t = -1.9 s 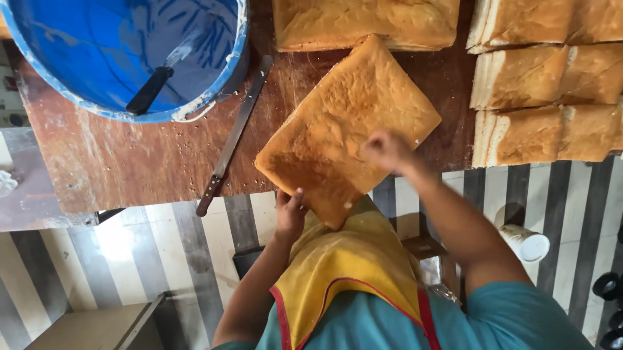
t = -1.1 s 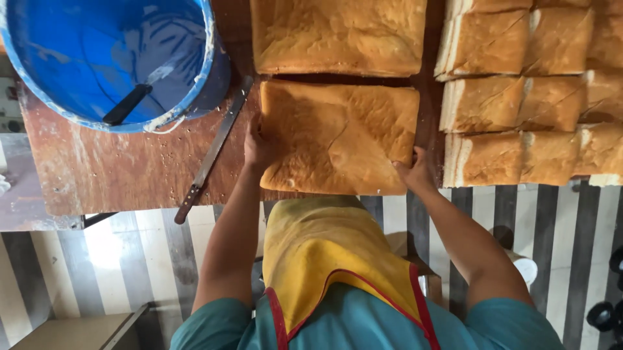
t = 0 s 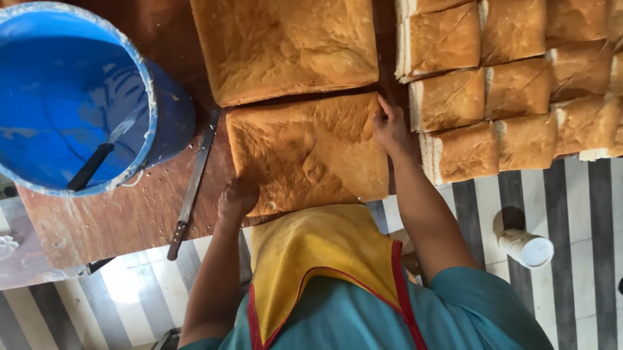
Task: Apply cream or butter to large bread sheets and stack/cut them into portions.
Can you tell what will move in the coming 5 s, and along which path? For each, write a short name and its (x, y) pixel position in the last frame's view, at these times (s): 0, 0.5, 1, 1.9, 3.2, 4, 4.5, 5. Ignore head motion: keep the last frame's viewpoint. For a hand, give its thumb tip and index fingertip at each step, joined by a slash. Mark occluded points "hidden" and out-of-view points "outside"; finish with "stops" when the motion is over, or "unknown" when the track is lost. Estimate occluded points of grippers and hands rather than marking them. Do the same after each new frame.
golden bread sheet with dented crust: (308, 154) (307, 144) (314, 143) (330, 161) outside (308, 85) (294, 134) (288, 129)
stack of large bread sheets: (287, 47) (287, 47) (287, 47) (287, 47) hidden hidden (306, 138) (301, 131)
left hand: (257, 185)/(247, 182) (256, 193)/(242, 196) (261, 173)/(244, 169) (280, 177)/(256, 159) (239, 41)/(211, 36) (256, 145)/(245, 123) (245, 125)/(211, 106) (211, 126)/(213, 115)
right hand: (375, 113)/(381, 96) (379, 143)/(386, 133) (379, 172)/(389, 162) (395, 166)/(395, 144) (388, 26)/(391, 18) (403, 68)/(396, 57) (375, 107)/(369, 86) (367, 118)/(367, 106)

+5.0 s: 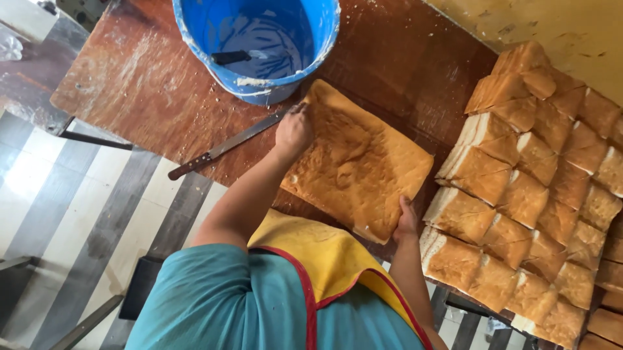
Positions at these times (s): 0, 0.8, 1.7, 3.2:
golden bread sheet with dented crust: (356, 160) (345, 165) (360, 162) (378, 146)
long bread knife with wooden handle: (232, 143) (232, 143) (252, 148) (307, 167)
left hand: (307, 116)/(310, 110) (280, 155)/(276, 150) (214, 184)/(203, 167) (288, 231)/(282, 220)
right hand: (402, 195)/(402, 188) (402, 200)/(389, 193) (414, 211)/(402, 203) (387, 169)/(400, 166)

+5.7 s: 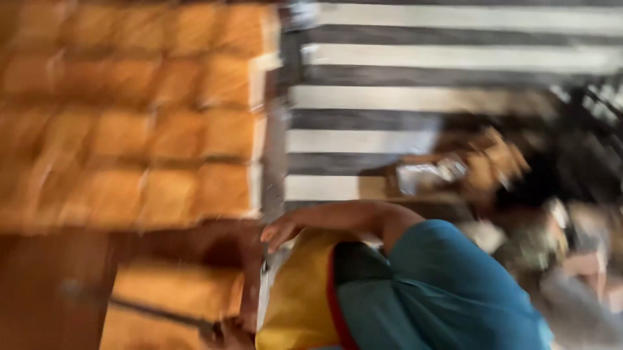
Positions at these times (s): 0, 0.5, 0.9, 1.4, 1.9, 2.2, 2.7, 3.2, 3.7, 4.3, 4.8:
long bread knife with wooden handle: (151, 311) outside (266, 346) (219, 302) (217, 297) (213, 298) (212, 298) (207, 297) (214, 301) (208, 284) (225, 285)
left hand: (234, 325)/(219, 318) outside outside (280, 316)/(258, 316) (277, 312)/(254, 311) (280, 313)/(255, 314) (282, 319)/(258, 317) (274, 316)/(251, 314) (290, 327)/(259, 334) (291, 311)/(263, 313) (294, 308)/(263, 312)
right hand: (271, 252)/(263, 241) (245, 241)/(243, 224) (255, 252)/(243, 236) (313, 236)/(295, 223) (324, 236)/(303, 227) (324, 231)/(303, 225) (323, 234)/(301, 229) (323, 235)/(301, 230) (289, 232)/(277, 230) (264, 299)/(223, 275) (264, 301)/(226, 273)

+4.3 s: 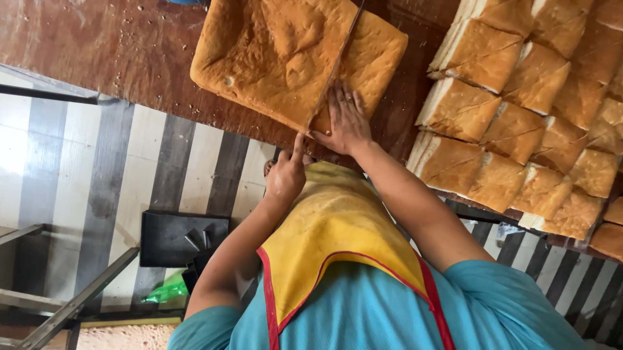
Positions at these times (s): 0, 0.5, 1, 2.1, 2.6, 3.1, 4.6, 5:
long bread knife with wooden handle: (333, 73) (326, 91) (326, 104) (313, 126) (315, 127) (314, 129) (303, 65) (307, 54)
left hand: (299, 164)/(299, 135) (302, 166)/(301, 136) (302, 163)/(306, 134) (305, 163)/(306, 131) (307, 155)/(309, 131) (305, 164)/(306, 138) (294, 152)/(286, 126) (288, 141)/(283, 115)
right hand: (309, 134)/(333, 87) (310, 135)/(334, 89) (315, 138)/(326, 90) (314, 139)/(331, 95) (322, 138)/(333, 103) (319, 150)/(334, 105) outside (375, 117)/(385, 94)

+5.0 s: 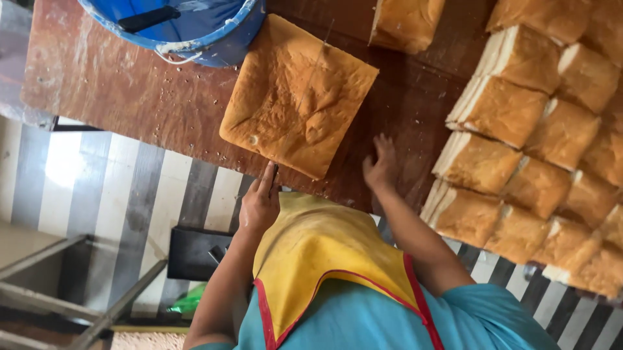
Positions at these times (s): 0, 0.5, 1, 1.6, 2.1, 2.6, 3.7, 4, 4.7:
long bread knife with wooden handle: (297, 107) (295, 107) (300, 100) (295, 95) (292, 100) (287, 112) (274, 150) (286, 139) (273, 170)
left hand: (278, 184)/(273, 162) (269, 185)/(269, 160) (273, 182)/(272, 150) (276, 170)/(272, 139) (275, 176)/(271, 141) (271, 180)/(269, 146) (257, 201)/(262, 170) (280, 175)/(276, 148) (262, 211)/(265, 184)
right hand: (370, 155)/(379, 134) (348, 191)/(363, 168) (298, 165)/(322, 128) (277, 157)/(296, 110) (275, 156)/(296, 112) (274, 152)/(295, 111) (272, 151)/(280, 115) (279, 148)/(285, 118) (278, 161)/(284, 118)

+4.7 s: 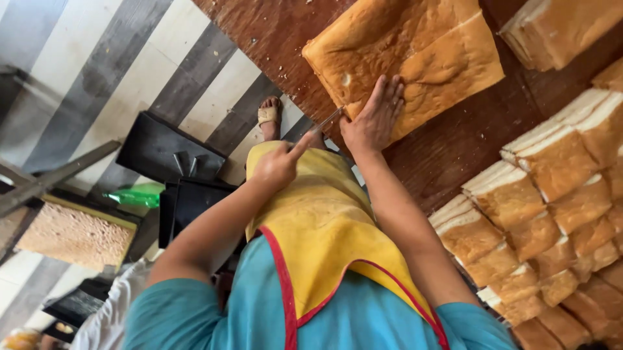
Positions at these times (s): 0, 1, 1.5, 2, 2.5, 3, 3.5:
golden bread sheet with dented crust: (404, 60) (404, 60) (344, 24) outside outside stops
long bread knife with wooden handle: (331, 119) (333, 51) (333, 18) outside outside (341, 93) (238, 117)
smooth strip of layered bread: (560, 29) (560, 29) (560, 29) (560, 29) (560, 29) (560, 29) (516, 28)
bumpy strip of layered bread: hidden (431, 87) (411, 108) (379, 112) (388, 81) (424, 13) (424, 13)
left hand: (297, 155)/(318, 130) (306, 139)/(324, 117) (271, 112)/(271, 106) (347, 58)/(362, 50) (354, 59)/(368, 37) (297, 133)/(306, 123) (228, 182)/(229, 178)
right hand: (342, 112)/(386, 74) (447, 94)/(476, 102) (410, 110)/(430, 98) (379, 128)/(398, 117) (382, 97)/(389, 88) outside (499, 25)/outside

